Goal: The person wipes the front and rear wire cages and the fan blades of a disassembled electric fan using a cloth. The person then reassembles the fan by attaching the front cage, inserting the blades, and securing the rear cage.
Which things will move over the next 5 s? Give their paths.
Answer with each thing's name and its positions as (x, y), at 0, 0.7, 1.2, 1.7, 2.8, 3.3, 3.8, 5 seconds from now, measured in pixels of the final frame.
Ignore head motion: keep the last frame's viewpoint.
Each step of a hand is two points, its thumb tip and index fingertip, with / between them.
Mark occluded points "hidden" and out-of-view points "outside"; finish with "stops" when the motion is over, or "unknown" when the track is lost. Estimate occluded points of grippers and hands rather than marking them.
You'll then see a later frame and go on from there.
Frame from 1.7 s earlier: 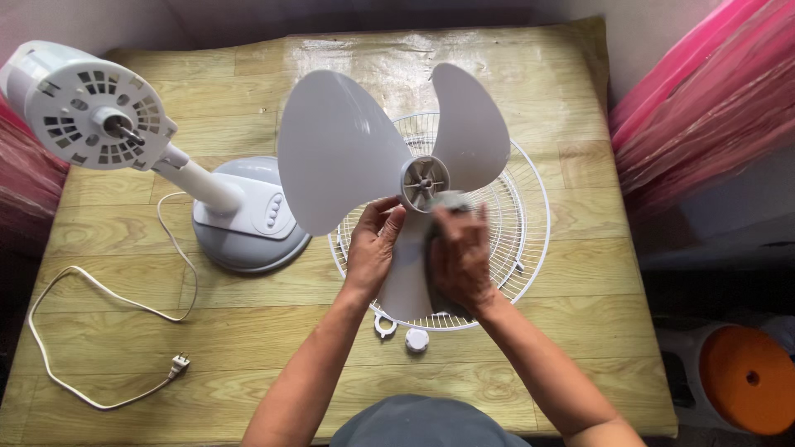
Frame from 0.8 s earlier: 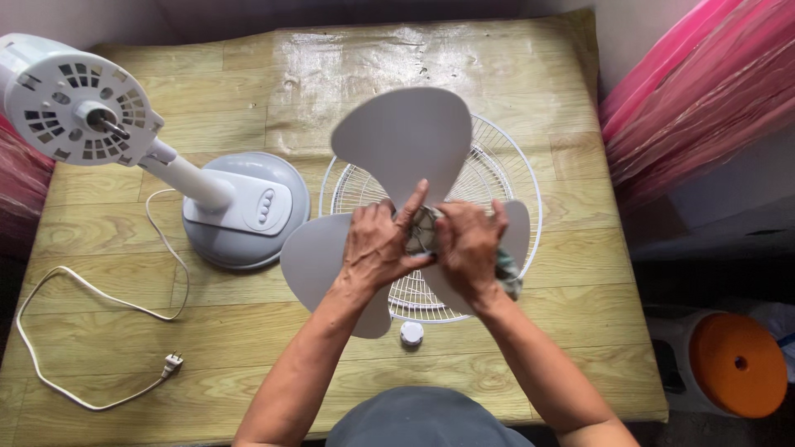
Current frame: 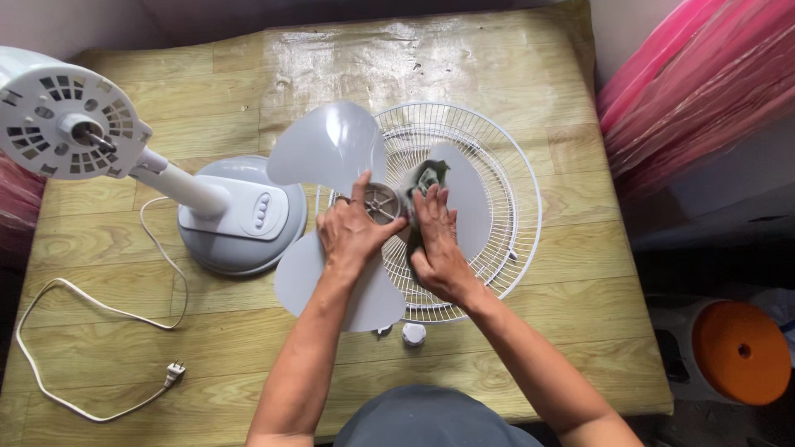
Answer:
grey three-blade fan propeller: (380, 205) (373, 191) (365, 187) (408, 215) (382, 176) (360, 162) (475, 95) (530, 85)
green cloth: (426, 192) (441, 195) (449, 216) (420, 146) (408, 191) (437, 176) (529, 166) (515, 219)
rear wire cage with slotted centre plate: (429, 211) (429, 211) (429, 211) (429, 211) (429, 211) (429, 211) (429, 211) (402, 191)
left hand: (410, 225)/(368, 171) (402, 214)/(364, 162) (392, 217)/(361, 158) (412, 256)/(413, 175) (387, 180)/(357, 155) (368, 162)/(338, 147) (437, 154)/(425, 119) (279, 170)/(290, 174)
right hand: (422, 245)/(423, 196) (443, 160)/(441, 144) (450, 191)/(446, 170) (407, 124)/(402, 104) (416, 207)/(417, 182) (404, 213)/(405, 187) (530, 132)/(521, 140) (525, 171)/(533, 166)

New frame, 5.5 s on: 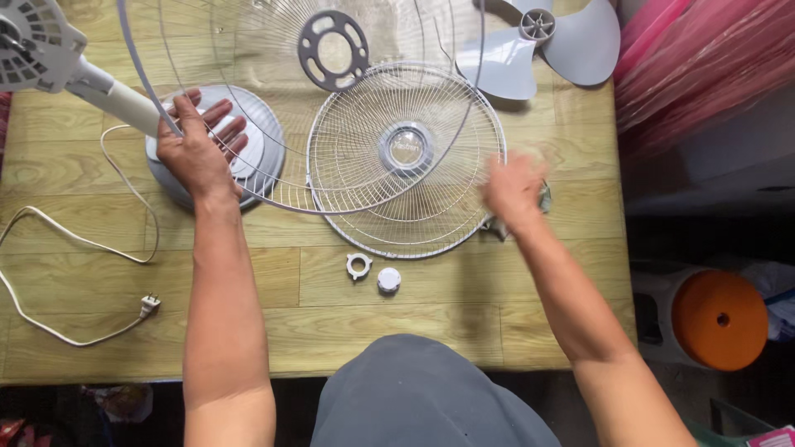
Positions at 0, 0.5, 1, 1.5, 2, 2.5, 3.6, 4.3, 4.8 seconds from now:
rear wire cage with slotted centre plate: (333, 51) (325, 93) (290, 91) (175, 20) outside outside (209, 49) (131, 140) outside
white plastic locking ring: (358, 266) (358, 266) (326, 198) (262, 62) (99, 40) (121, 57) (370, 107) hidden hidden
white round blade cap: (389, 281) (388, 266) (398, 266) (408, 266) stops
left hand: (176, 93)/(195, 93) (173, 125)/(192, 122) (136, 142)/(157, 134) outside outside outside (112, 198)/(133, 177) outside outside
right hand: (482, 186)/(495, 155) (398, 275)/(387, 255) (359, 274)/(340, 265) (262, 86)/(251, 25) (112, 69)/(59, 2) (140, 83)/(94, 21) (377, 66)/(363, 81) outside outside

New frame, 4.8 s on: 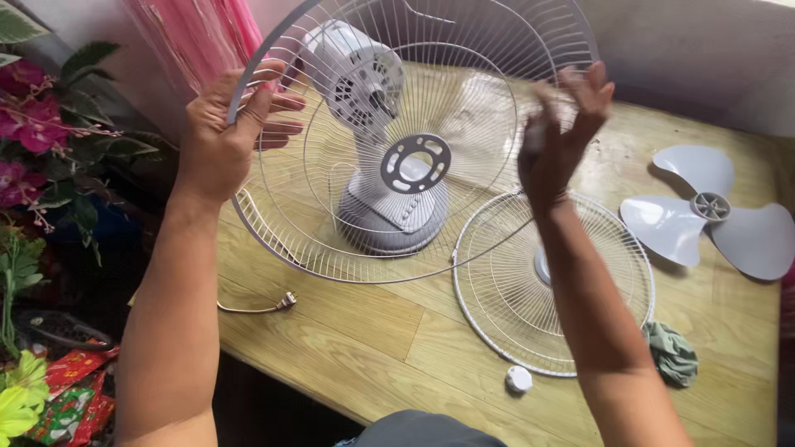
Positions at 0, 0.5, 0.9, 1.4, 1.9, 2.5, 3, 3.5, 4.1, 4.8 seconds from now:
rear wire cage with slotted centre plate: (415, 163) (397, 123) (379, 106) (376, 97) (377, 91) (377, 83) (380, 76) (380, 55) (384, 59) (384, 62)
white plastic locking ring: hidden hidden (415, 149) hidden hidden hidden (413, 116) (385, 72) (393, 82) hidden
left hand: (270, 87)/(286, 72) (251, 58)/(263, 37) (223, 38)/(234, 17) (220, 35)/(230, 16) (209, 22)/outside (388, 115)/(389, 83) (386, 88)/(378, 62) (376, 73)/(364, 26) (385, 86)/(386, 36) (387, 92)/(387, 49)
right hand: (537, 99)/(536, 82) (410, 142)/(397, 125) (393, 142)/(381, 127) (394, 135)/(377, 121) (386, 139)/(370, 121) (394, 135)/(390, 124) (390, 135)/(431, 91) (376, 98)/(387, 49) (380, 101)/(391, 58) (386, 112)/(381, 77)

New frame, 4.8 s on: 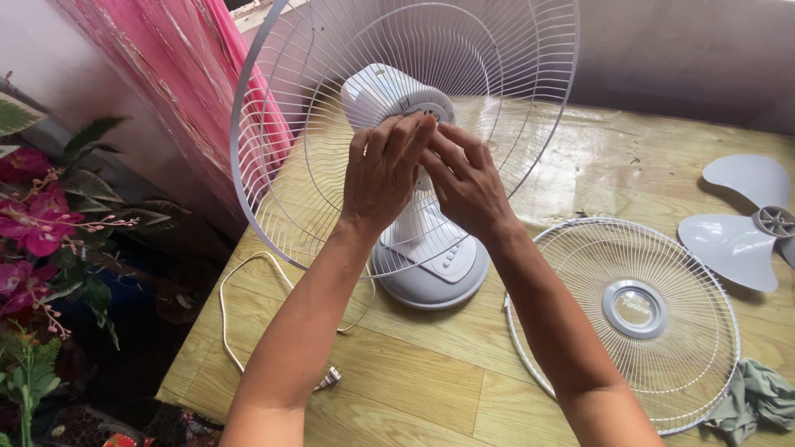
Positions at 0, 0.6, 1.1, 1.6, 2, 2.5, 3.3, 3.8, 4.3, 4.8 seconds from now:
left hand: (422, 154)/(426, 116) (426, 156)/(424, 118) (423, 157)/(423, 119) (420, 154)/(418, 122) (416, 155)/(418, 120) (418, 160)/(413, 121) (421, 159)/(413, 120) (420, 160)/(415, 121) (417, 168)/(425, 128) (416, 174)/(414, 127)
right hand: (422, 174)/(417, 142) (427, 173)/(434, 138) (424, 177)/(431, 146) (423, 169)/(436, 127) (419, 169)/(430, 131) (431, 183)/(446, 119) (429, 175)/(438, 123) (426, 167)/(427, 152) (409, 172)/(420, 150) (408, 167)/(434, 139)

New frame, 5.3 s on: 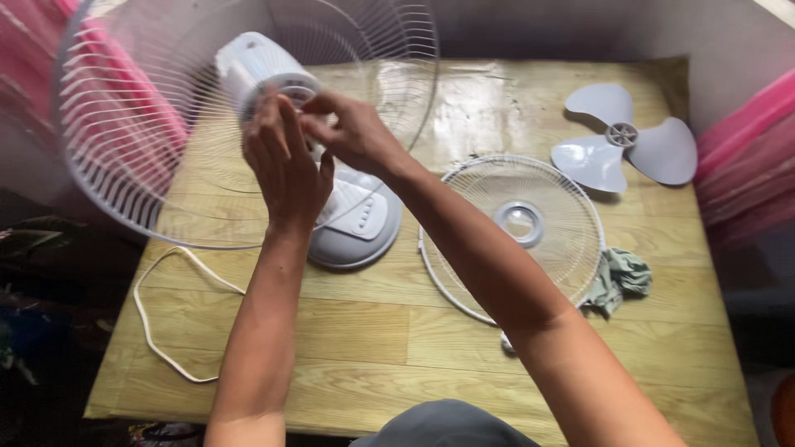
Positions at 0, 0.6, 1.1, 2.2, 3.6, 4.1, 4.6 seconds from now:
grey three-blade fan propeller: (621, 135) (621, 135) (621, 135) (543, 165) (634, 218) (574, 213) (433, 210)
rear wire cage with slotted centre plate: (286, 109) (303, 138) stops
left hand: (326, 143)/(284, 102) (535, 225)/(550, 181) (564, 221)/(576, 184) (523, 167)/(485, 153) (624, 244)/(616, 215) (560, 226)/(562, 210) (351, 172)/(358, 171)
right hand: (307, 126)/(313, 113) (537, 209)/(537, 206) (596, 185)/(613, 169) (619, 165)/(592, 177) (641, 221)/(631, 193) (576, 220)/(580, 178) (448, 222)/(468, 172)

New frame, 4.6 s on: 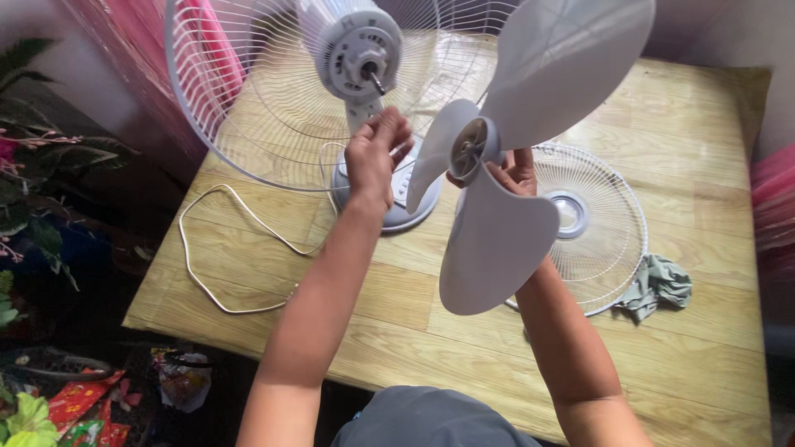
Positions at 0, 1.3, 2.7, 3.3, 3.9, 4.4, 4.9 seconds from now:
grey three-blade fan propeller: (473, 149) (460, 120) (381, 78) (374, 58) (398, 80) stops
green cloth: (655, 287) (655, 287) (655, 287) (655, 287) (655, 287) (655, 287) (639, 264)
rear wire cage with slotted centre plate: (363, 62) (333, 50) (319, 50) (338, 45) (370, 73) stops
white fan stand with motor head: (364, 120) (359, 142) (325, 140) (348, 162) (398, 142) stops
left hand: (394, 110)/(400, 114) (354, 97)/(347, 65) (262, 46)/outside (261, 50)/outside (365, 73)/(366, 1) (503, 192)/(497, 169) (502, 222)/(472, 191)
right hand: (484, 168)/(511, 121) (465, 152)/(494, 101) (396, 108)/(424, 63) (386, 96)/(428, 44) (441, 139)/(458, 95) (569, 208)/(574, 198) (656, 242)/(661, 238)

